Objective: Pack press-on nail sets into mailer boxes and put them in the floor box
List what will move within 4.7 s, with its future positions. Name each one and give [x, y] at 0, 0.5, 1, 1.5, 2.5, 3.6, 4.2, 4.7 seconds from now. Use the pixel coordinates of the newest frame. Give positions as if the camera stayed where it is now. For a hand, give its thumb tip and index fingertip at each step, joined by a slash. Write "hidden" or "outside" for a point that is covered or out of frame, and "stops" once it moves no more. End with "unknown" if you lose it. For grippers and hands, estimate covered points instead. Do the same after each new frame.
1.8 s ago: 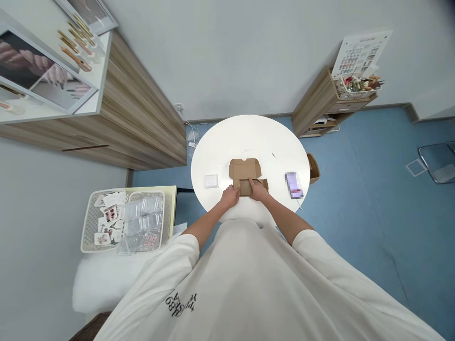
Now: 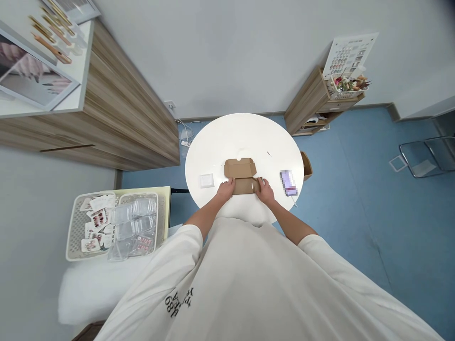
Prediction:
white wrapped nail set case: [206, 180] [206, 180] [206, 180] [206, 180] [207, 180] [239, 185] stops
left hand: [230, 196]/[236, 180] [230, 196]/[237, 180] [230, 196]/[236, 180] [230, 196]/[236, 180] [207, 184]/[202, 180] [238, 187]/[234, 184] [241, 196]/[244, 193] [226, 180]/[225, 175]
right hand: [258, 191]/[259, 178] [256, 189]/[254, 175] [250, 194]/[251, 190] [248, 197]/[251, 189] [250, 192]/[247, 179] [251, 192]/[247, 178] [251, 192]/[248, 179] [259, 178]/[261, 170]

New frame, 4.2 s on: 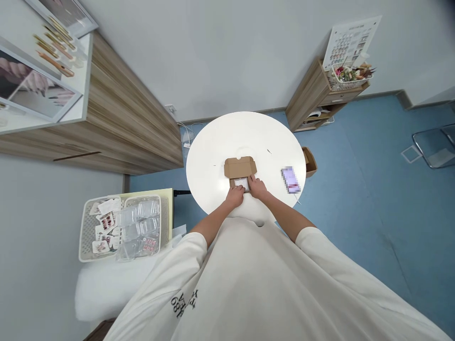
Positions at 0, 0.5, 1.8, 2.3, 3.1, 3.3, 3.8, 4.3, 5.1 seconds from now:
brown cardboard mailer box: [240, 174] [240, 174] [240, 179] stops
left hand: [241, 195]/[245, 192] [226, 180]/[225, 175] [228, 173]/[231, 175] [231, 195]/[232, 186] [229, 182]/[227, 174] stops
right hand: [252, 190]/[249, 177] [259, 176]/[261, 168] [255, 168]/[249, 170] [251, 192]/[250, 186] [253, 181]/[251, 172] stops

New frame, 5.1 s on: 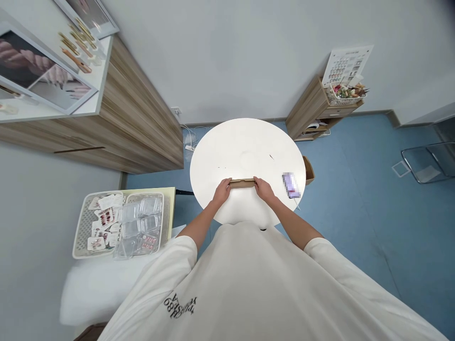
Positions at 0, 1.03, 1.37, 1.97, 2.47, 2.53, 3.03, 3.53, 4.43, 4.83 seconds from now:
brown cardboard mailer box: [242, 183] [244, 184] [242, 187] [242, 186] [248, 184] [252, 183] [290, 178] [318, 173] [307, 174] [307, 174]
left hand: [231, 185]/[233, 178] [231, 183]/[229, 180] [234, 197]/[228, 186] [231, 195]/[227, 188] [248, 195]/[240, 184] [254, 194]/[246, 183] [307, 193]/[301, 179] [339, 188]/[332, 173] [317, 188]/[313, 177] [289, 192]/[283, 182]
right hand: [256, 184]/[253, 176] [256, 179]/[256, 176] [254, 190]/[255, 186] [254, 196]/[256, 191] [263, 196]/[263, 190] [269, 195]/[270, 188] [324, 191]/[323, 185] [349, 187]/[351, 181] [324, 190]/[321, 186] [304, 188]/[299, 185]

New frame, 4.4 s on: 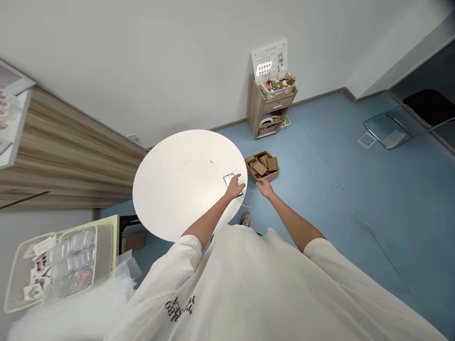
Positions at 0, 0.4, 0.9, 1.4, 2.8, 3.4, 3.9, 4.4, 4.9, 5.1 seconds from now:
clear hinged plastic case: hidden hidden hidden hidden hidden [58, 252] [140, 224] [188, 206] stops
left hand: [244, 184]/[241, 174] [214, 196]/[210, 186] [167, 231]/[165, 220] [134, 254]/[132, 246] [53, 262]/[42, 261] [57, 261]/[40, 259] [135, 235]/[132, 224] [179, 220]/[180, 213] [190, 217]/[189, 215] [190, 215]/[187, 213]
right hand: [257, 183]/[256, 180] [233, 187]/[231, 184] [185, 219]/[184, 214] [151, 235]/[150, 231] [63, 257]/[63, 255] [51, 248]/[62, 240] [139, 216]/[140, 210] [191, 202]/[191, 200] [196, 202]/[192, 200] [196, 207]/[193, 204]

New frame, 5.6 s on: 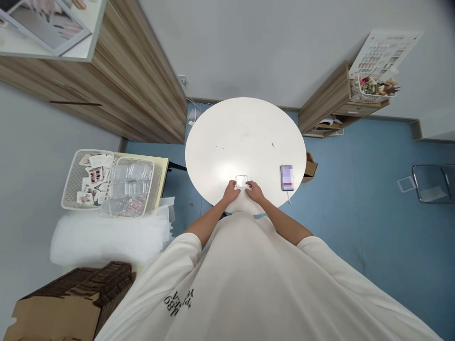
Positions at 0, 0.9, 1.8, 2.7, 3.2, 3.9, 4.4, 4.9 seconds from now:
left hand: [238, 191]/[237, 184] [236, 177]/[236, 176] [237, 178]/[236, 175] [237, 189]/[238, 182] [233, 193]/[233, 187] [184, 203]/[184, 198] [127, 214]/[127, 207] [86, 192]/[83, 187]
right hand: [247, 190]/[246, 183] [247, 178]/[243, 178] [247, 183]/[243, 180] [249, 187]/[246, 182] [251, 191]/[249, 185] [208, 189]/[202, 185] [151, 202]/[146, 201] [113, 198]/[108, 197]

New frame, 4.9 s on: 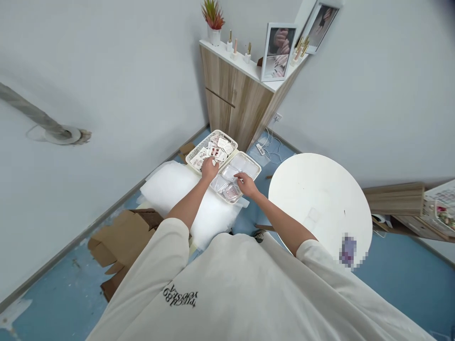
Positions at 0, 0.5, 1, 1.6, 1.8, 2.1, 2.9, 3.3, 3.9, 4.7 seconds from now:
card of dark red press-on nails: [215, 152] [216, 152] [212, 156] [214, 168] [209, 168] [211, 166] [286, 190] [311, 214] [314, 226] [308, 223]
left hand: [217, 163]/[216, 158] [220, 155]/[215, 149] [215, 160]/[209, 151] [214, 176]/[214, 163] [211, 175]/[208, 162] [213, 172]/[209, 159] [284, 187]/[288, 184] [310, 213]/[311, 214] [310, 223]/[309, 220] [309, 219]/[308, 213]
right hand: [239, 180]/[234, 177] [244, 177]/[239, 174] [240, 176]/[235, 173] [227, 164]/[227, 163] [228, 163]/[228, 161] [224, 165]/[225, 162] [294, 191]/[292, 192] [322, 214]/[318, 212] [324, 232]/[323, 230] [323, 229]/[320, 225]

